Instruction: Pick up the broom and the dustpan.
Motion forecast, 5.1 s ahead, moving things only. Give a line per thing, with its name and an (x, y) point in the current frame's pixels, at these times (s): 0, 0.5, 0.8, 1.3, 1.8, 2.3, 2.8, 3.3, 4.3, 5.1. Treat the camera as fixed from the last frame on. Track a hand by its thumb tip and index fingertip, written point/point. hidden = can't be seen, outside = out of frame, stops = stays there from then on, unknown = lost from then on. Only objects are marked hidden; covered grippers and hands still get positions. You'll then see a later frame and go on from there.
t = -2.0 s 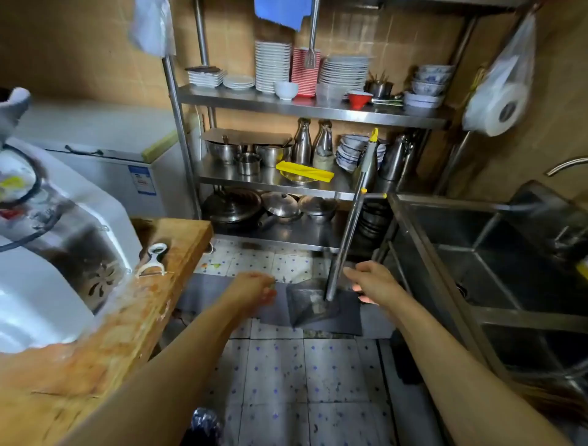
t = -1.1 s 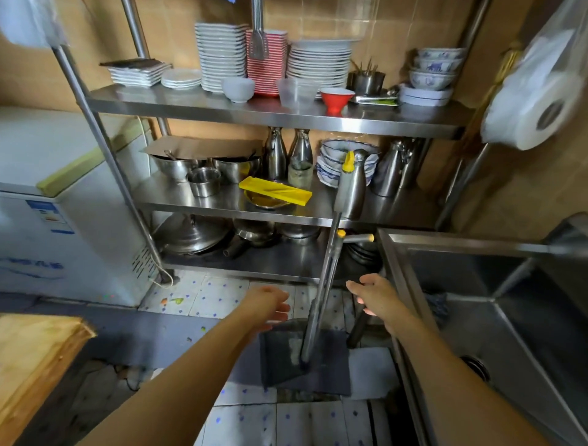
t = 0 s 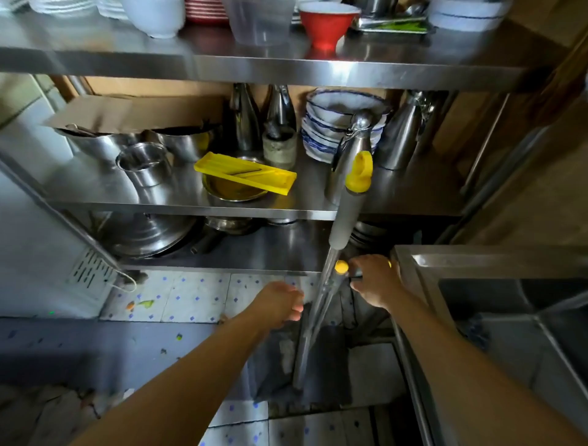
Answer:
broom with grey and yellow handle: (329, 267) (307, 266) (267, 263) (205, 256) (187, 265) (148, 286) (144, 290) (144, 281) (113, 262) (172, 288)
long-handled grey dustpan: (296, 349) (288, 357) (279, 357) (245, 350) (226, 365) (220, 372) (218, 374) (216, 373) (205, 398) (180, 398)
left hand: (300, 295)/(305, 303) (276, 305)/(280, 307) (230, 327)/(236, 325) (92, 384)/(110, 372) (85, 397)/(101, 390) (113, 391)/(127, 386) (133, 372)/(141, 372) (112, 339)/(120, 363) (48, 336)/(58, 367) (21, 367)/(17, 396)
right hand: (349, 279)/(348, 261) (332, 289)/(337, 289) (285, 301)/(291, 300) (197, 321)/(198, 324) (163, 340)/(156, 349) (156, 325)/(135, 351) (158, 322)/(149, 333) (70, 300)/(75, 290) outside/(20, 274) (116, 289)/(102, 288)

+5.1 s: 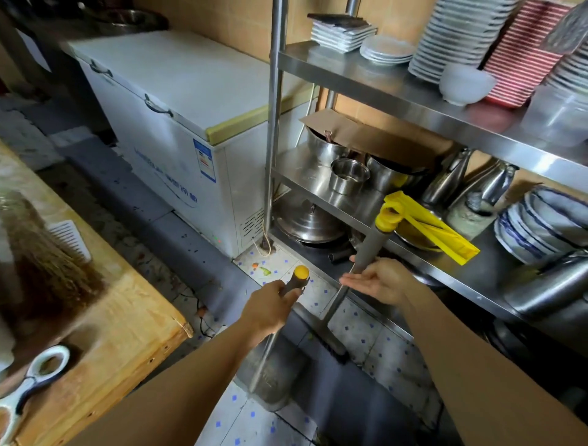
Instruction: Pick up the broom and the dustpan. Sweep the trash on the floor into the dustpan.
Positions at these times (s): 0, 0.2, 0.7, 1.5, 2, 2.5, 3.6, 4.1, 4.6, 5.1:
broom with grey and yellow handle: (347, 285) (347, 287) (355, 283) (376, 305) (336, 315) (336, 304) hidden (306, 320) (306, 283) (290, 238)
long-handled grey dustpan: (268, 363) (262, 357) (290, 343) (326, 314) (306, 309) (298, 310) (268, 316) (264, 315) (266, 298) (273, 252)
left hand: (297, 287)/(286, 303) (288, 287)/(277, 301) (297, 276)/(285, 291) (328, 265)/(310, 278) (308, 264)/(289, 273) (296, 268)/(275, 278) (265, 277)/(247, 288) (262, 278)/(244, 287) (260, 263)/(243, 277) (265, 235)/(251, 253)
right hand: (361, 273)/(347, 264) (363, 259)/(356, 267) (357, 280)/(362, 275) (359, 297)/(370, 304) (330, 322)/(336, 326) (338, 305)/(334, 311) unknown

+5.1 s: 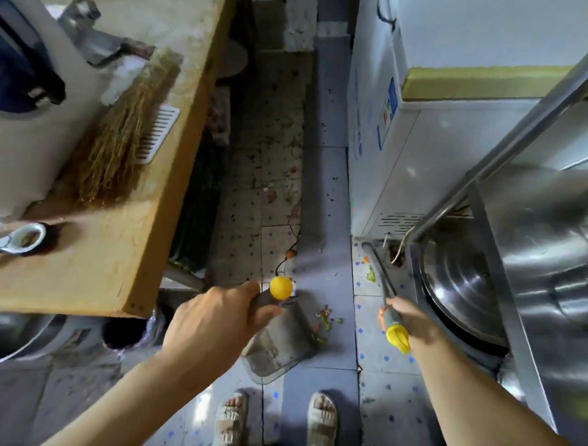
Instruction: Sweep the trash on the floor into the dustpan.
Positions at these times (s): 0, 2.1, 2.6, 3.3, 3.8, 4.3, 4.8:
broom with grey and yellow handle: (388, 299) (405, 331) (371, 379) (350, 397) (357, 331) (340, 377) (389, 333)
long-handled grey dustpan: (276, 340) (290, 390) (292, 389) (259, 380) (269, 343) (262, 357) (295, 340)
left hand: (285, 307)/(259, 303) (300, 326)/(270, 320) (315, 324)/(283, 316) (270, 322)/(250, 313) (271, 284)/(249, 287) (270, 289)/(248, 292) (300, 283)/(277, 285)
right hand: (391, 304)/(388, 309) (407, 342)/(408, 346) (369, 390)/(377, 397) (359, 397)/(361, 414) (359, 334)/(356, 338) (350, 375)/(360, 386) (396, 340)/(398, 348)

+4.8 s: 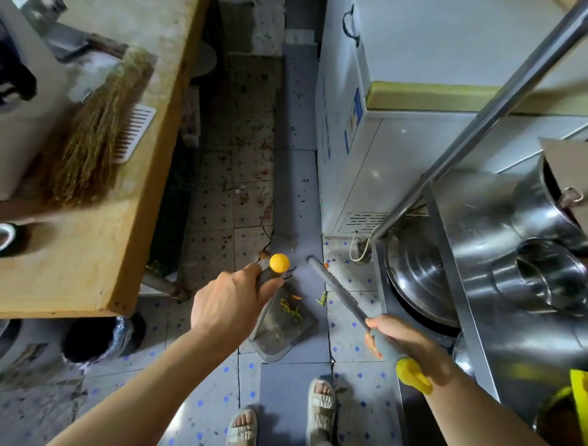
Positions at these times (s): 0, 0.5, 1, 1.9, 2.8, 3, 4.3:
broom with grey and yellow handle: (360, 317) (385, 273) (398, 297) (405, 307) (411, 338) (405, 327) (397, 346)
long-handled grey dustpan: (277, 324) (356, 289) (371, 283) (371, 295) (360, 304) (357, 307) (351, 305)
left hand: (281, 272)/(260, 275) (350, 247)/(324, 262) (369, 233)/(344, 248) (375, 235)/(350, 251) (366, 233)/(346, 247) (363, 245)/(341, 260) (364, 237)/(341, 251)
right hand: (366, 324)/(368, 329) (389, 273)/(396, 277) (406, 303)/(415, 307) (411, 317)/(414, 317) (423, 355)/(435, 360) (414, 343)/(422, 347) (404, 364)/(404, 367)

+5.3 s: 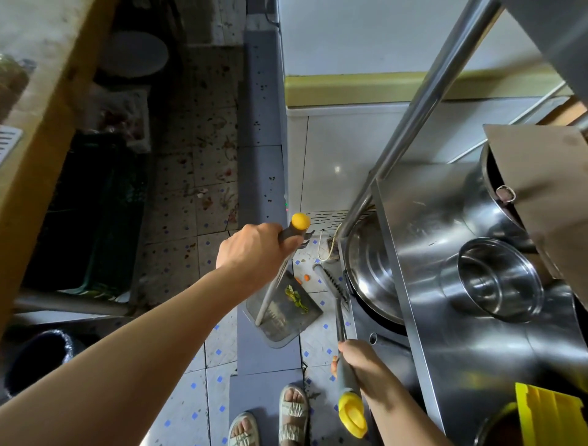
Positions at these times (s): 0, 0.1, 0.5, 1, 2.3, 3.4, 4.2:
broom with grey and yellow handle: (341, 331) (340, 325) (341, 325) (347, 331) (314, 358) (271, 365) (229, 365)
long-handled grey dustpan: (278, 305) (282, 300) (291, 293) (291, 300) (252, 333) (116, 429) outside
vegetable scraps: (295, 298) (299, 293) (307, 290) (307, 290) (307, 290) (155, 395) (127, 407)
left hand: (302, 230)/(277, 249) (308, 224)/(284, 240) (325, 211)/(301, 227) (313, 219)/(288, 235) (259, 266)/(237, 277) (88, 392)/(80, 394) outside
right hand: (339, 349)/(338, 357) (338, 342)/(337, 349) (346, 347)/(342, 350) (352, 347)/(353, 353) (328, 358)/(326, 360) (275, 375)/(268, 380) (236, 365)/(227, 374)

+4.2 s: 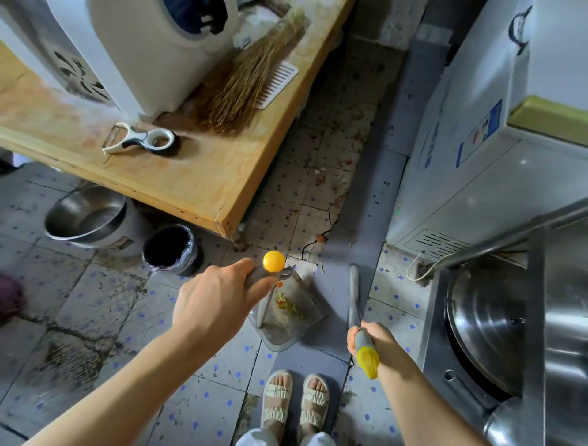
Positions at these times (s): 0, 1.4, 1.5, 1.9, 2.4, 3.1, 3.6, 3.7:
broom with grey and yellow handle: (356, 320) (387, 282) (386, 294) (402, 287) (382, 304) (394, 265) (402, 215) (405, 204)
long-handled grey dustpan: (283, 309) (358, 255) (360, 255) (349, 270) (332, 277) (328, 260) (371, 196) (378, 181)
vegetable scraps: (288, 306) (316, 287) (316, 287) (316, 287) (316, 287) (310, 277) (335, 234) (341, 224)
left hand: (278, 278)/(250, 285) (350, 214)/(330, 226) (351, 213)/(331, 224) (343, 224)/(319, 235) (331, 228)/(308, 235) (319, 216)/(298, 232) (352, 164)/(330, 186) (357, 155)/(340, 178)
right hand: (359, 323)/(357, 326) (394, 283)/(392, 287) (392, 293)/(397, 300) (416, 296)/(423, 299) (396, 312)/(405, 317) (401, 270)/(407, 273) (414, 216)/(419, 215) (417, 207)/(422, 205)

